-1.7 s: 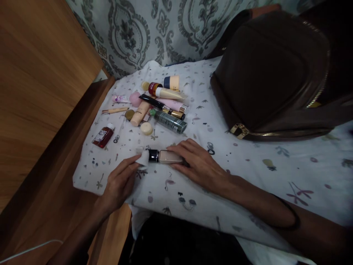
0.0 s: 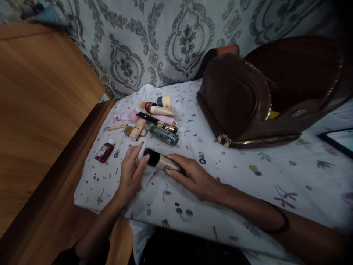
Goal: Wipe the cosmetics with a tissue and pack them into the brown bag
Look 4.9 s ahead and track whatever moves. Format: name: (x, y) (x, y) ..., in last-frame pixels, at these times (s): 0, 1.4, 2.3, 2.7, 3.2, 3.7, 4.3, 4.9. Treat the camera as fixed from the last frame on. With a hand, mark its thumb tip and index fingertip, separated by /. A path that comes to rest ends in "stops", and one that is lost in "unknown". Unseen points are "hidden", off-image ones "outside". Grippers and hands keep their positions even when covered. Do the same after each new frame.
foundation bottle with black cap: (162, 162) (165, 157) (167, 152) (180, 150) (186, 153) (186, 153) (185, 157) (188, 159)
white tissue: (141, 153) (148, 145) (158, 146) (171, 144) (181, 149) (171, 160) (172, 157) (171, 162)
left hand: (147, 154)/(149, 144) (156, 157)/(157, 146) (165, 169)/(159, 146) (175, 168)/(176, 149) (173, 163)/(186, 152) (164, 177)/(174, 171) (169, 173)/(178, 161) (167, 171)/(176, 160)
right hand: (166, 170)/(161, 161) (169, 164)/(161, 153) (173, 155)/(168, 150) (179, 150)/(182, 141) (182, 158)/(187, 146) (183, 156)/(185, 144) (186, 157)/(182, 139) (186, 157)/(189, 147)

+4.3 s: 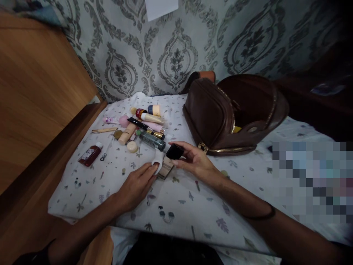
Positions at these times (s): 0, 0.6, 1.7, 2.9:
foundation bottle with black cap: (169, 161) (172, 162) (168, 164) (196, 148)
white tissue: (158, 161) (157, 166) (149, 163) (162, 168)
left hand: (154, 176)/(163, 165) (153, 173)/(161, 164) (153, 175)/(156, 160) (164, 173)/(163, 167)
right hand: (170, 160)/(168, 144) (170, 160)/(174, 152) (171, 166)/(170, 156) (192, 158)/(191, 140)

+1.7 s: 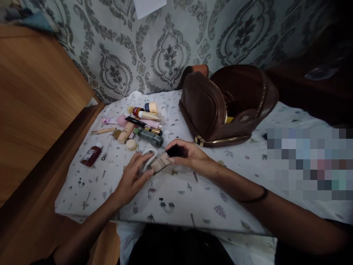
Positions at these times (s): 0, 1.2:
foundation bottle with black cap: (165, 158) (189, 140)
white tissue: (148, 158) (160, 162)
left hand: (152, 169)/(154, 155) (162, 167)/(161, 162)
right hand: (168, 160)/(167, 150) (185, 149)/(185, 133)

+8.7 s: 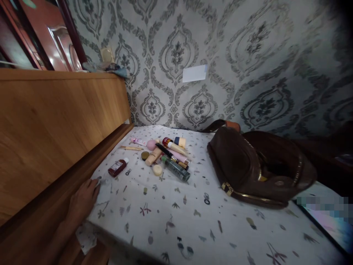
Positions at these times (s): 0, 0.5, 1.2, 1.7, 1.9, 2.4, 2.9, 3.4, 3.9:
white tissue: (100, 181) (118, 150) (146, 144) (159, 134) (157, 135) hidden hidden hidden hidden
left hand: (98, 185)/(99, 185) (117, 153)/(119, 151) (145, 146)/(149, 144) (161, 138)/(160, 135) (159, 137)/(159, 133) (173, 134)/(173, 131) (180, 132)/(179, 129) (173, 129)/(173, 127) (164, 132)/(164, 128)

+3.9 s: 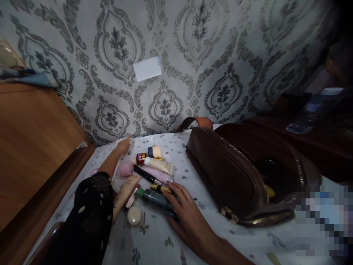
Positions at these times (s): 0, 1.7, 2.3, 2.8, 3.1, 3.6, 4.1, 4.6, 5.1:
white tissue: hidden hidden hidden hidden hidden (157, 256) (158, 257) (190, 263) outside
peach jar with blue lid: (154, 152) (154, 152) (153, 151) (153, 148) (166, 205) (184, 236) (191, 233) (203, 248) outside
right hand: (173, 212)/(161, 195) (172, 214)/(161, 195) (166, 217)/(159, 194) (165, 211)/(166, 189) (166, 227)/(174, 182) outside/(180, 222) (193, 258)/(188, 220) outside/(198, 232) outside/(191, 257)

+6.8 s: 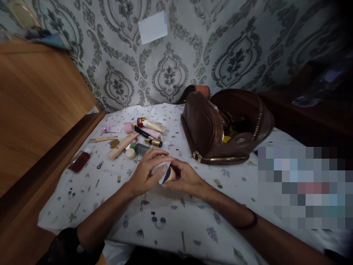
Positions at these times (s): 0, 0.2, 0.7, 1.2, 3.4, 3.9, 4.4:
white tissue: (160, 171) (160, 170) (157, 166) (161, 160) hidden hidden (159, 167)
peach jar with blue lid: (168, 174) (168, 174) (169, 162) (173, 159) (208, 94) hidden hidden
left hand: (167, 166)/(176, 159) (167, 165)/(175, 161) (156, 151)/(164, 147) (164, 160)/(164, 145) unknown
right hand: (161, 185)/(158, 166) (161, 187)/(158, 165) (167, 171)/(167, 155) (168, 165)/(168, 152) (205, 104)/(207, 91) (204, 104)/(206, 98) (209, 87)/(209, 88)

